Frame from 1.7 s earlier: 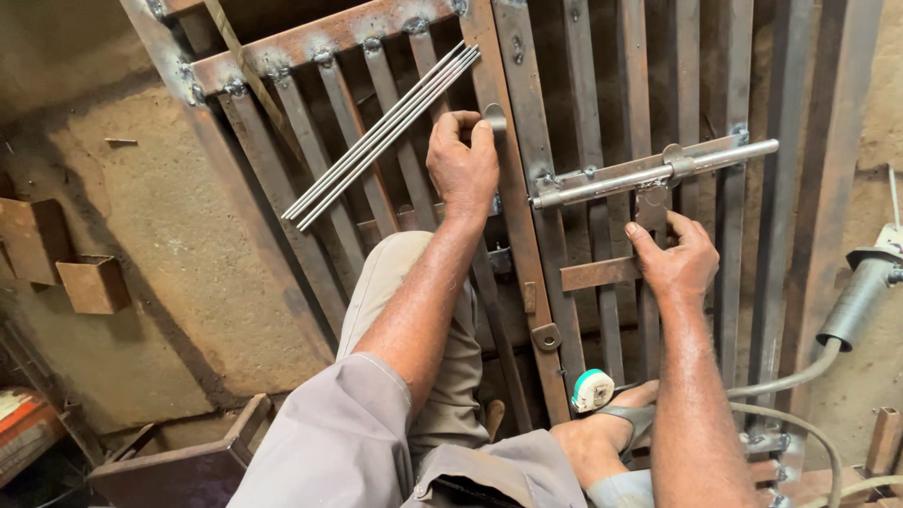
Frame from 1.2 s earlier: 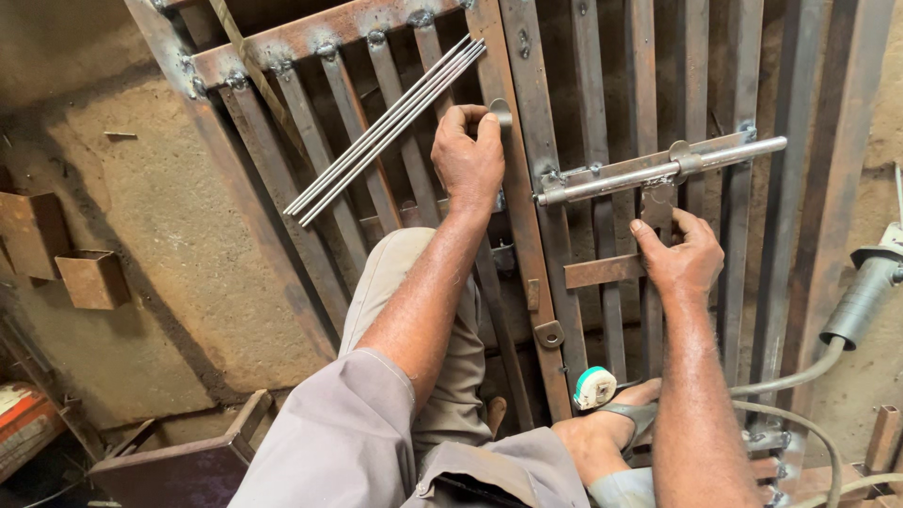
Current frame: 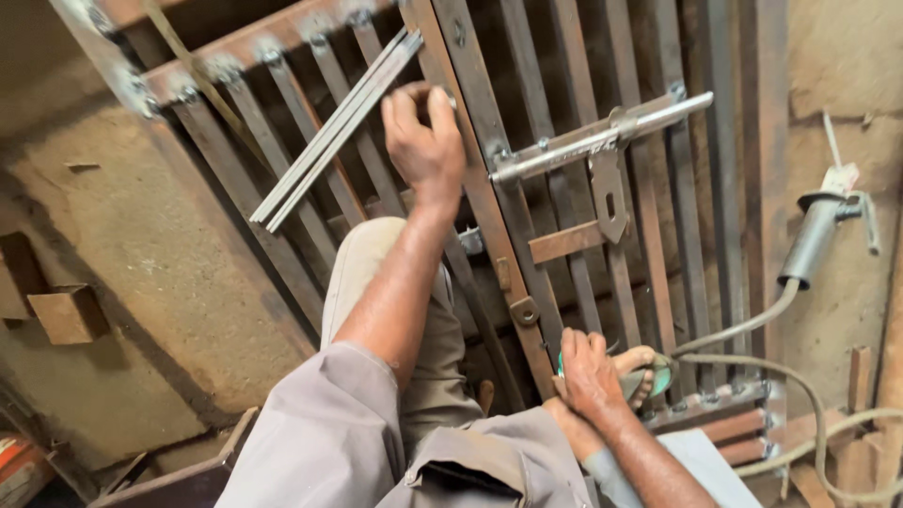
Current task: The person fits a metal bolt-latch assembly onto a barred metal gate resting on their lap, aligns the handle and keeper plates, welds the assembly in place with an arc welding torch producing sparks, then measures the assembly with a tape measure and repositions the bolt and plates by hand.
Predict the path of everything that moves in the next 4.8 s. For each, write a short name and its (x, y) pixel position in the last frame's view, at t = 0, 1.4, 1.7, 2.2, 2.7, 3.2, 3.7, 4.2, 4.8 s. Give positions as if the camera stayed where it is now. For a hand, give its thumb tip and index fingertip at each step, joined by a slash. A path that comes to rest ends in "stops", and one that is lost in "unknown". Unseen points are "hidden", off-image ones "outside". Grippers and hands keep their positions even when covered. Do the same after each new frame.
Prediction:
white and green tape measure: (564, 367) (633, 318) (547, 196) (535, 162) (551, 244) (549, 244) (548, 244) (547, 244) (663, 190)
left hand: (439, 93)/(431, 94) (409, 27)/(404, 28) (424, 99)/(415, 95) (409, 88)/(405, 86) (408, 101)/(408, 104) (410, 103)/(410, 103) (410, 104)/(410, 104) (411, 104)/(411, 106) (411, 94)/(408, 96)
right hand: (556, 381)/(566, 329) (622, 311)/(623, 285) (540, 195)/(547, 176) (530, 165)/(541, 148) (540, 247)/(549, 228) (539, 246)/(546, 226) (538, 248)/(546, 227) (537, 248)/(545, 226) (647, 190)/(655, 171)

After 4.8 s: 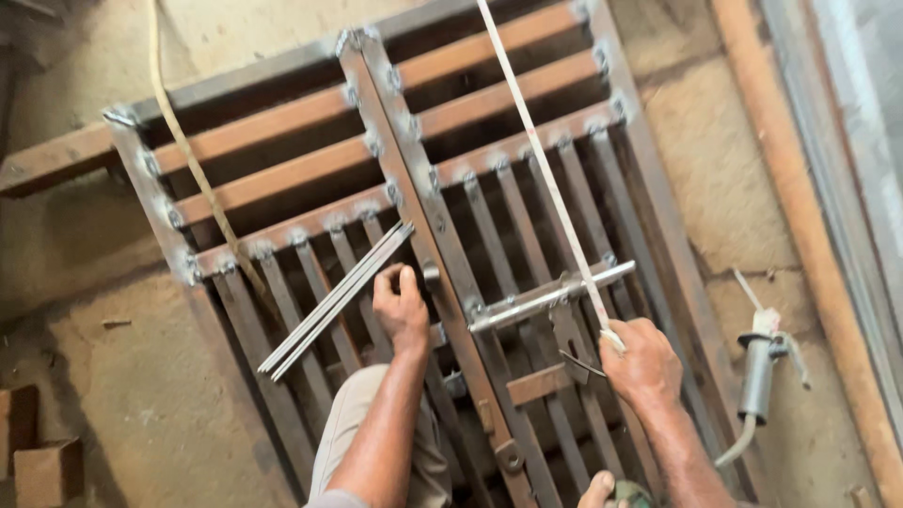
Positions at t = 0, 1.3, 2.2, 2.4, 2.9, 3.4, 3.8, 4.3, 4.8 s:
white and green tape measure: (614, 341) (637, 335) stops
steel sliding bolt with hasp handle: (555, 296) (555, 296) (535, 303) stops
left hand: (405, 267)/(403, 267) (401, 272)/(399, 272) (595, 281)/(591, 278) (590, 281)/(589, 278) (588, 280)/(587, 281) (592, 278)/(590, 281) (592, 279)/(590, 282) (597, 277)/(593, 280) (602, 298)/(594, 275)
right hand: (604, 340)/(608, 325) (630, 338)/(635, 322) stops

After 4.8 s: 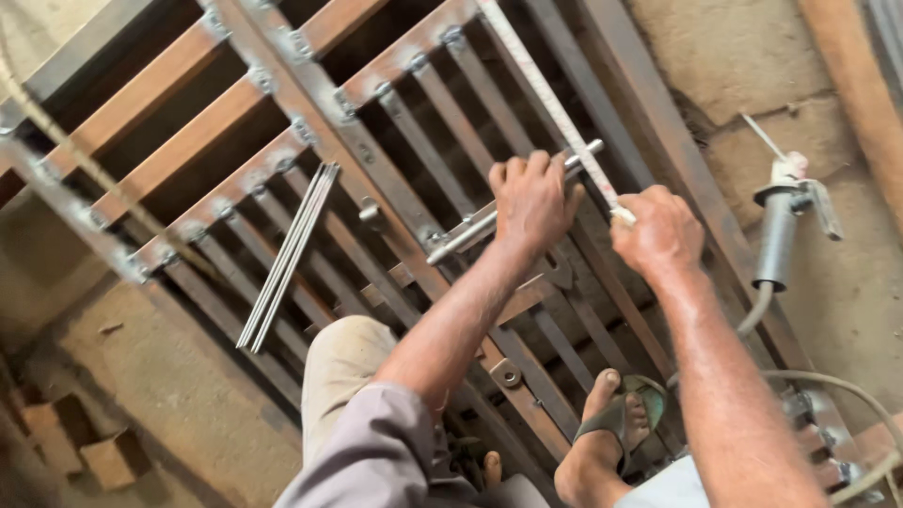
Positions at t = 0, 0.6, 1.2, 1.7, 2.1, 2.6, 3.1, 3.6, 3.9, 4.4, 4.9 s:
white and green tape measure: (622, 216) (630, 214) (629, 211) (631, 213) (598, 276) (569, 312) (569, 360) (551, 380) (546, 383) (547, 384) (536, 383)
steel sliding bolt with hasp handle: (499, 213) (518, 203) stops
left hand: (574, 187)/(560, 164) (558, 313)/(555, 304) (551, 307)/(551, 298) (554, 301)/(553, 293) (561, 282)/(546, 256) (555, 280)/(560, 281) (541, 277)/(527, 288) (572, 326)/(558, 321) (576, 320)/(562, 321) (577, 316)/(565, 317) (564, 321)/(548, 319)
right hand: (617, 221)/(619, 203) (623, 214)/(625, 199) (623, 217)/(625, 199) (623, 215)/(625, 199) (586, 274)/(593, 249) (559, 311)/(558, 289) (562, 350)/(560, 333) (543, 387)/(549, 361) (540, 388)/(552, 344) (539, 392)/(558, 345) (528, 395)/(546, 351)

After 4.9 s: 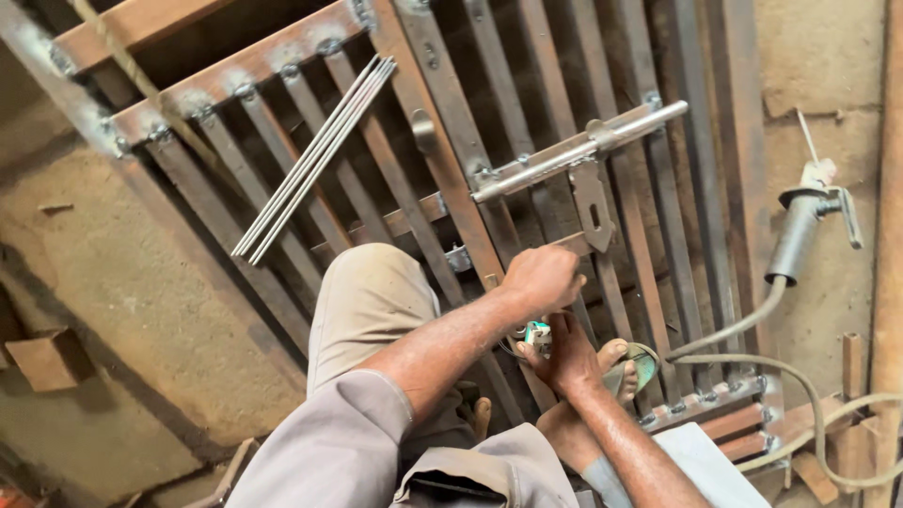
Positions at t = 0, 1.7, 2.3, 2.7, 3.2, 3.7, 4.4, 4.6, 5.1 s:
white and green tape measure: (538, 337) (556, 347) stops
welding electrode holder with cable: (797, 229) (797, 229) (797, 229) (797, 229) (797, 229) (797, 229) (832, 245) (791, 272) (697, 270)
steel sliding bolt with hasp handle: (581, 152) (599, 137) (601, 132) (602, 132) (599, 130) (597, 136) (594, 134) stops
left hand: (581, 283)/(562, 278) (580, 137)/(574, 107) (588, 136)/(574, 107) (584, 136)/(572, 105) (584, 137)/(574, 108) (582, 135)/(565, 106) (576, 129)/(563, 100) (576, 128)/(563, 97) (571, 127)/(556, 98)
right hand: (522, 347)/(547, 308) (738, 214)/(752, 208) (559, 212)/(587, 189) (562, 211)/(588, 194) (556, 212)/(583, 193) (870, 227)/(849, 224) (894, 259)/(850, 244) (839, 290)/(783, 249) (643, 290)/(702, 256)

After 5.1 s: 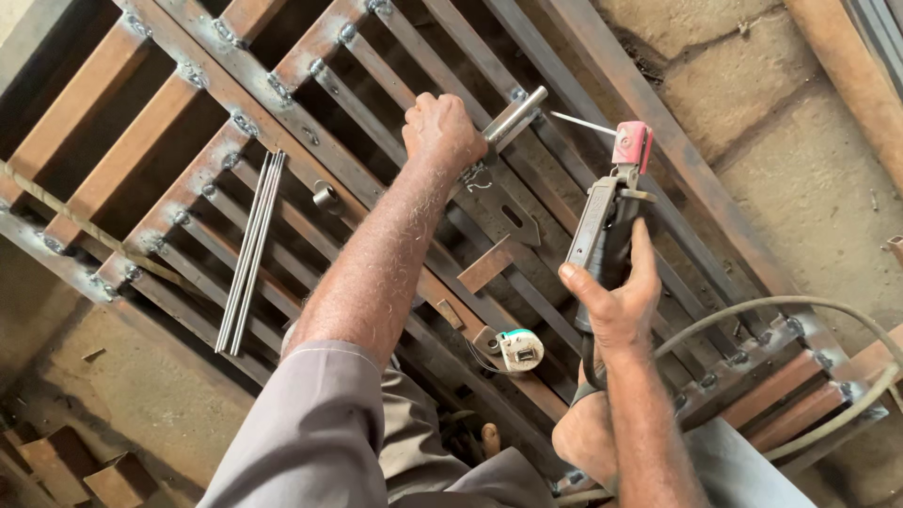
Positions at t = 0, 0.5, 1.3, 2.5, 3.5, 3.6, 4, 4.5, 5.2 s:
welding electrode holder with cable: (614, 233) (619, 224) (663, 194) (560, 270) (561, 269) (560, 270) (559, 272) (558, 273) (737, 192)
left hand: (471, 143)/(451, 124) (470, 144)/(452, 124) (482, 143)/(456, 119) (486, 150)/(453, 124) (482, 149)/(454, 125) (498, 155)/(454, 121) (487, 150)/(460, 132) (482, 123)/(460, 114) (491, 142)/(456, 121)
right hand: (567, 270)/(631, 216) (579, 257)/(633, 200) (675, 207)/(667, 164) (507, 322)/(585, 259) (510, 325)/(582, 259) (509, 322)/(581, 259) (511, 322)/(581, 260) (511, 324)/(579, 262) (735, 209)/(755, 180)

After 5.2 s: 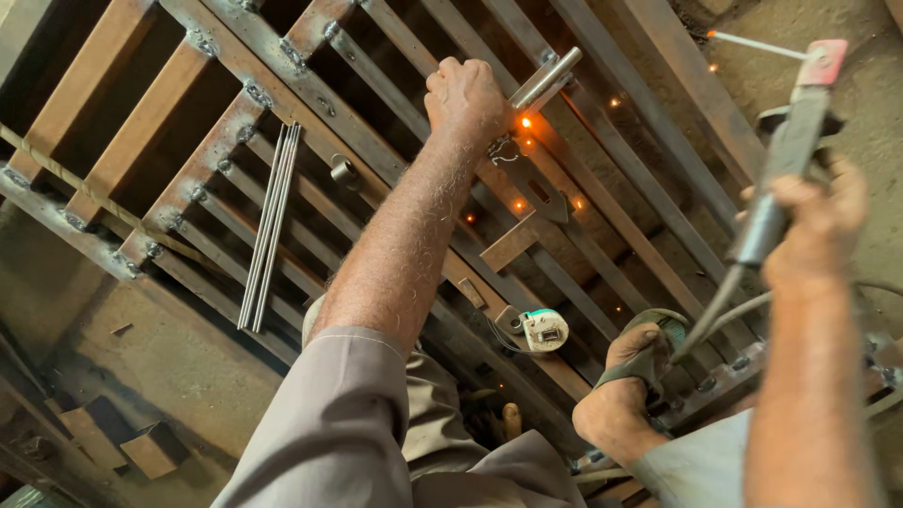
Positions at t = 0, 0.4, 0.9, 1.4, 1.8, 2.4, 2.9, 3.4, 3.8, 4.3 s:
welding electrode holder with cable: (787, 162) (807, 151) (786, 164) stops
steel sliding bolt with hasp handle: (512, 106) (506, 118) (508, 117) (503, 132) (504, 131) (467, 169) (458, 178) stops
left hand: (514, 110)/(478, 87) (521, 124)/(475, 93) (504, 124)/(480, 101) (517, 263)/(494, 245) (463, 262)/(449, 256) (392, 236)/(386, 234) (388, 235)/(383, 234) (383, 231)/(379, 231) (381, 231)/(377, 229) (394, 232)/(385, 227)
right hand: (784, 181)/(807, 148) (877, 96)/(822, 114) (885, 113)/(806, 155) (533, 208)/(551, 168) (554, 170)/(558, 168) (512, 221)/(510, 212) (495, 229)/(492, 225) (495, 226)/(493, 218) stops

